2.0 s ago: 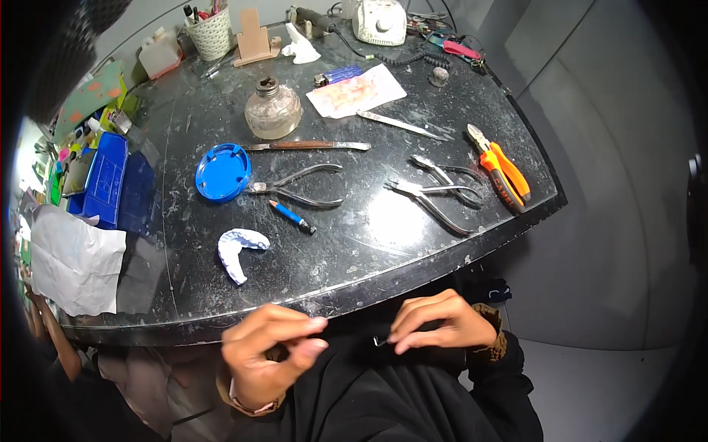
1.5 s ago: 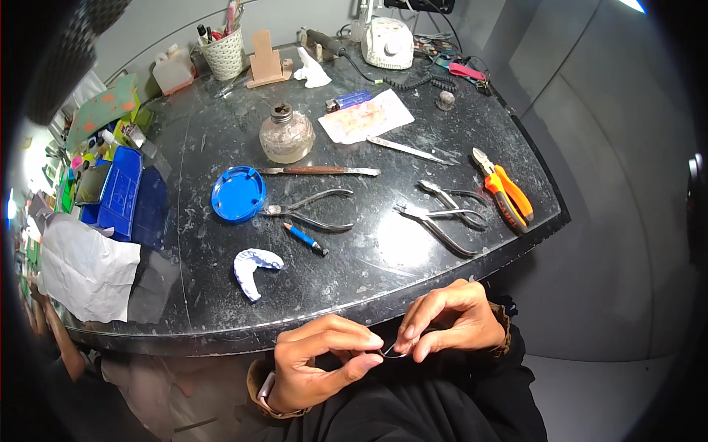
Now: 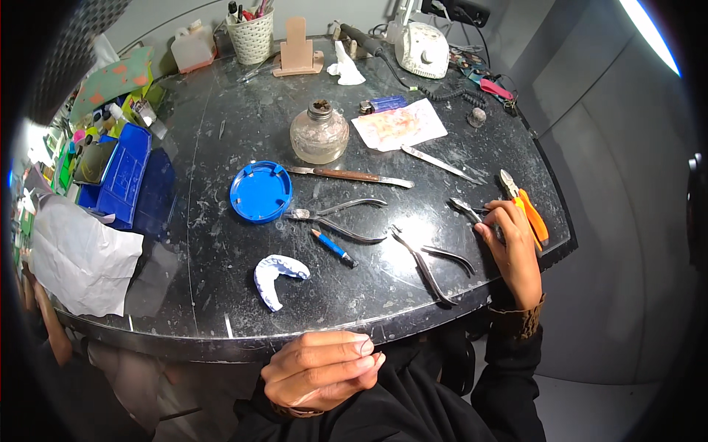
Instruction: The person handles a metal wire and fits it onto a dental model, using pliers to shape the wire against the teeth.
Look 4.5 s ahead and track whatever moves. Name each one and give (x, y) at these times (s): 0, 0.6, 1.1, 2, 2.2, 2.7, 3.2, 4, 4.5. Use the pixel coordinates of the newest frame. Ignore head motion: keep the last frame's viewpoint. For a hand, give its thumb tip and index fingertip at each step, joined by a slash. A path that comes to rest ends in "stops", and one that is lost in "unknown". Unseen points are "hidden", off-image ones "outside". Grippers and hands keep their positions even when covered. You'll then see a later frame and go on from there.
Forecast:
bent metal wire: (368, 347) (393, 357) (392, 357) (393, 353) (390, 349) (392, 340) (364, 327) (331, 326) hidden
pale blue dental model: (273, 272) (273, 272) (273, 272) (273, 272) (273, 272) (273, 272) (273, 272) (280, 282) (323, 333)
small steel pliers: (475, 218) (426, 352) (423, 356) (419, 356) (418, 352) (420, 349) (475, 220) (467, 222) (467, 222)
left hand: (378, 354)/(369, 354) (376, 362)/(384, 375) (389, 368)/(390, 369) (392, 369)/(391, 366) (387, 364)/(388, 363) (385, 359)/(389, 356) (370, 343)/(360, 334) (277, 288)/(262, 271) (341, 365)/(327, 300)
right hand: (480, 229)/(494, 222) (428, 363)/(438, 346) (425, 363)/(432, 348) (424, 360)/(437, 349) (423, 358)/(434, 345) (427, 354)/(444, 343) (484, 232)/(488, 219) (345, 323)/(342, 304) (350, 344)/(340, 318)

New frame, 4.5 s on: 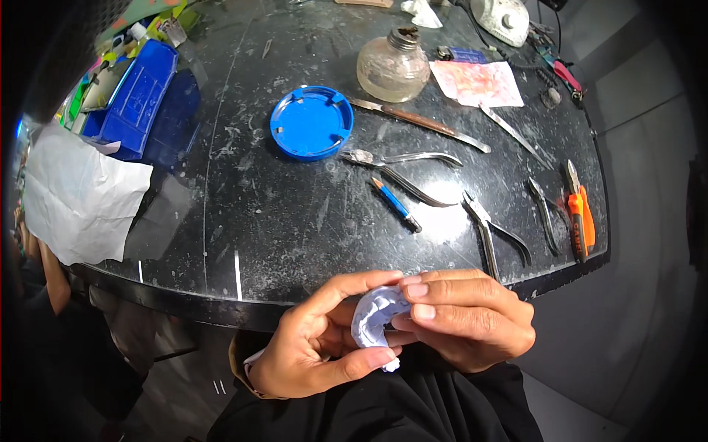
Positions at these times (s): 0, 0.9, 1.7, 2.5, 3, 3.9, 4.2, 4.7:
pale blue dental model: (374, 315) (387, 335) (397, 322) (413, 317) (394, 297) (395, 304) (405, 301) (425, 303)
left hand: (388, 356)/(379, 271) (367, 354)/(392, 285) (364, 345)/(390, 273) (378, 363)/(382, 272) (383, 366)/(366, 249) (379, 370)/(360, 253) (386, 369)/(370, 256) (382, 340)/(391, 264)
right hand: (403, 331)/(410, 305) (401, 347)/(402, 316) (410, 344)/(455, 296) (427, 352)/(600, 312) (408, 354)/(489, 325) (409, 354)/(585, 269) (401, 342)/(505, 289) (423, 326)/(598, 270)

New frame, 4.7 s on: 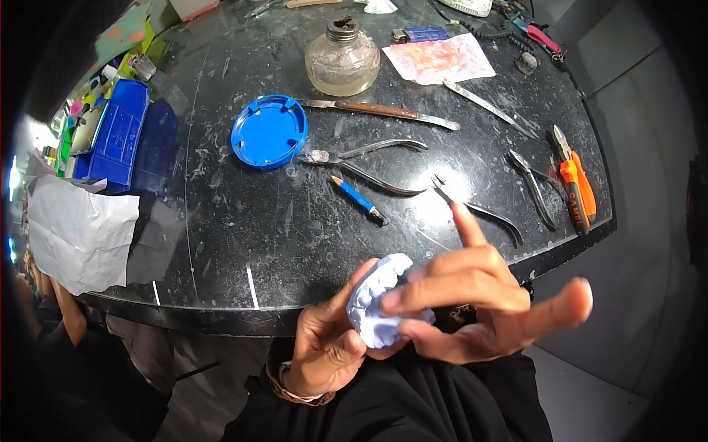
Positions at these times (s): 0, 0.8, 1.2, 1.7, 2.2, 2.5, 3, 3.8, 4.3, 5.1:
pale blue dental model: (375, 301) (388, 346) (392, 351) (373, 319) (364, 314) (373, 327) (367, 336) (384, 342) (394, 341) (393, 339)
left hand: (349, 339)/(359, 260) (357, 365)/(386, 292) (365, 363)/(392, 294) (341, 378)/(356, 270) (352, 381)/(337, 271) (353, 387)/(347, 276) (361, 387)/(334, 284) (356, 367)/(395, 285) (362, 364)/(405, 294) (358, 353)/(405, 301)
right hand: (393, 322)/(559, 257) (397, 323)/(441, 231) (407, 335)/(514, 241) (400, 348)/(557, 280) (370, 345)/(550, 296) (399, 369)/(579, 297) (379, 366)/(459, 347) (396, 332)/(561, 213) (392, 334)/(523, 207) (393, 334)/(516, 216)

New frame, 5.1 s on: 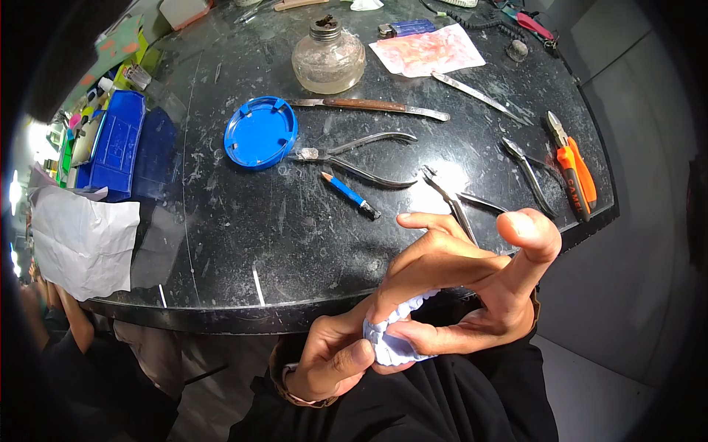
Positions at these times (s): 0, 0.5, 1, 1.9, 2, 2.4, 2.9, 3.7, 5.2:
bent metal wire: hidden hidden hidden (395, 354) (387, 369) (403, 392) (417, 400) (417, 397) (403, 351)
pale blue dental model: (388, 335) (390, 329) (374, 302) (310, 231) stops
small steel pliers: (527, 170) (527, 170) (527, 170) (527, 170) (527, 170) (539, 217) (467, 350) (463, 352) (530, 168)
left hand: (354, 350)/(402, 296) (357, 337)/(402, 294) (382, 336)/(375, 252) (396, 334)/(399, 321) (401, 340)/(396, 334) (415, 372)/(416, 370) (423, 377)/(427, 377) (420, 376)/(427, 373) (420, 322)/(394, 313)
right hand: (388, 330)/(504, 201) (407, 323)/(449, 236) (392, 307)/(408, 297) (465, 266)/(520, 215) (517, 201)/(544, 181) (544, 238)/(550, 239) (471, 350)/(482, 333) (470, 352)/(491, 333) (538, 184)/(546, 168)

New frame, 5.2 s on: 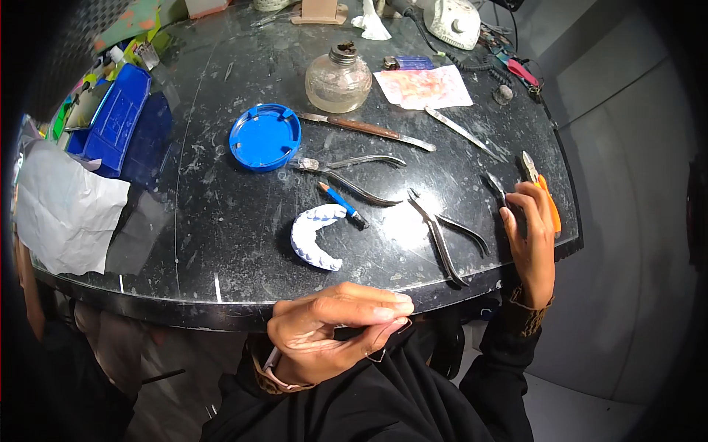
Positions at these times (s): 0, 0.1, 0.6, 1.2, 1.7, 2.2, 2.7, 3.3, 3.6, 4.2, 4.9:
bent metal wire: (387, 345) (386, 340) (387, 312) (343, 327) hidden hidden hidden hidden hidden hidden hidden
pale blue dental model: (306, 233) (306, 233) (306, 233) (353, 314) (352, 313) (351, 307) (348, 302) (346, 307) (345, 302) (341, 307) (338, 305)
left hand: (401, 321)/(382, 307) (401, 321)/(372, 296) (355, 293)/(295, 236) (374, 358)/(362, 271) (372, 356)/(360, 264) (341, 331)/(354, 267) (337, 324)/(339, 259) (349, 342)/(338, 284) (338, 342)/(317, 303) (358, 341)/(319, 312) (348, 333)/(319, 307)
right hand: (507, 212)/(515, 199) (483, 250)/(497, 229) (402, 312)/(395, 292) (384, 322)/(364, 297) (383, 323)/(367, 288) (362, 311)/(381, 273) (367, 310)/(402, 277) (357, 300)/(410, 282) (357, 299)/(420, 273) (352, 300)/(403, 274) (353, 295)/(401, 267)

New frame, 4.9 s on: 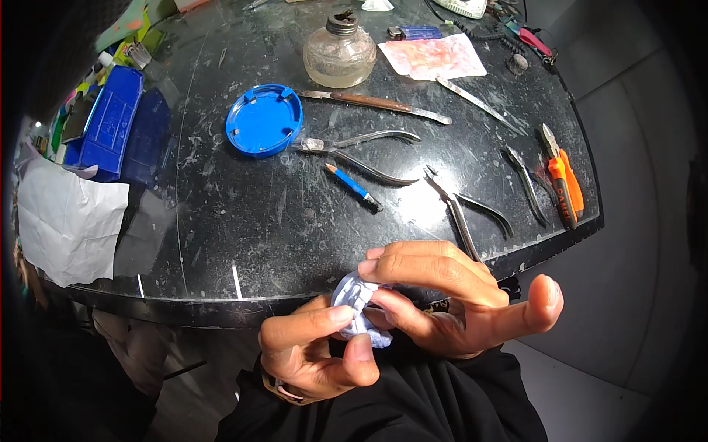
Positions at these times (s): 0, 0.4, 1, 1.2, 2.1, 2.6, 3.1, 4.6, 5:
bent metal wire: hidden hidden (372, 337) (362, 348) (383, 376) (387, 386) (386, 386) (397, 383) (390, 363)
pale blue dental model: (354, 306) (344, 276) (323, 222) stops
small steel pliers: (524, 179) (524, 179) (524, 179) (524, 179) (536, 273) (446, 340) (509, 319) (434, 345) (525, 202)
left hand: (367, 333)/(332, 308) (351, 295)/(321, 256) (363, 310)/(363, 298) (371, 312)/(357, 312) (388, 340)/(382, 341) (389, 358)/(381, 365) (380, 356)/(380, 366) (407, 364)/(386, 365) (401, 340)/(377, 346)
right hand: (371, 291)/(427, 263) (364, 270)/(424, 215) (380, 326)/(439, 264) (484, 247)/(517, 215) (554, 265)/(512, 252) (436, 352)/(466, 328) (517, 328)/(490, 318) (433, 352)/(455, 329) (517, 216)/(534, 211)

